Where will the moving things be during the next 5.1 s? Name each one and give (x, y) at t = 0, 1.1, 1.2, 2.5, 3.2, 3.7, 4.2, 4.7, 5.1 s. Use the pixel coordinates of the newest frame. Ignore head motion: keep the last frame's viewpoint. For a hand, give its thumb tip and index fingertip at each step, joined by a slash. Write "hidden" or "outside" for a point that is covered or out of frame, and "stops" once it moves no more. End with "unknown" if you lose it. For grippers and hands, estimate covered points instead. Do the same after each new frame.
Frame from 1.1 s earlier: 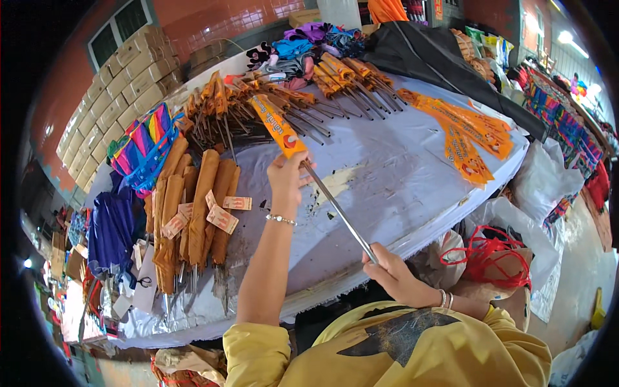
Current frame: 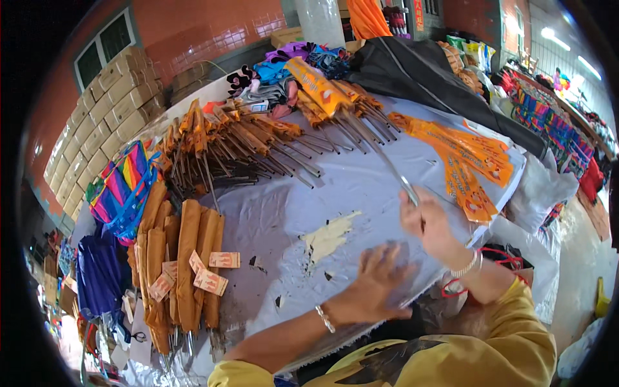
brown folded umbrella with tag: (188, 266) (188, 266) (188, 266) (380, 235) (404, 233) stops
orange printed plastic sleeve: (466, 189) (466, 189) (466, 189) (466, 189) (458, 183) (440, 176) (293, 205) (290, 237) (307, 245)
left hand: (399, 302)/(412, 262) (400, 309)/(413, 266) (367, 296)/(365, 279) (352, 328)/(359, 313) (284, 329)/(283, 321) (315, 322)/(309, 313) (286, 230)/(302, 225) (266, 229)/(281, 223) (285, 217)/(286, 215)
right hand: (411, 210)/(407, 210) (356, 182)/(347, 173) (371, 206)/(361, 198) (351, 240)/(340, 206) (441, 195)/(446, 179) (441, 180)/(440, 174) (321, 287)/(314, 273) (332, 283)/(316, 250) (360, 261)/(346, 243)

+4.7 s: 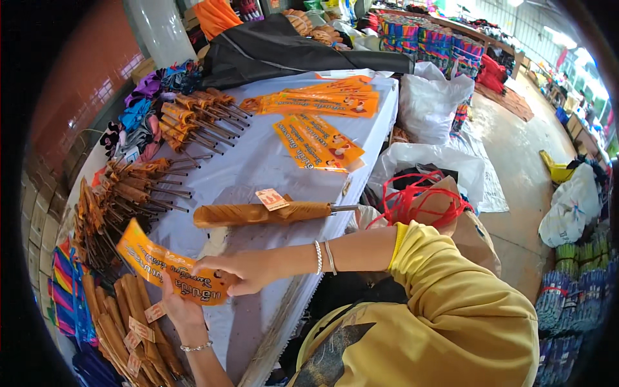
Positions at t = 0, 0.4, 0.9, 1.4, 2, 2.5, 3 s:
brown folded umbrella with tag: (269, 213) (269, 213) (248, 222) (243, 310) (295, 312) (336, 235) (330, 261)
orange printed plastic sleeve: (174, 269) (210, 264) (212, 271) (182, 270) (182, 270) (209, 277) (219, 289)
left hand: (162, 270)/(173, 258) (179, 250)/(182, 247) (193, 249)/(173, 238) (198, 311)/(201, 265) (258, 322)/(278, 291) (271, 306)/(245, 283) (273, 326)/(260, 311)
right hand: (231, 289)/(196, 269) (244, 259)/(225, 248) (232, 243)/(229, 222) (264, 335)/(249, 325) (293, 335)/(282, 329) (317, 256)/(312, 227) (315, 279)/(305, 252)

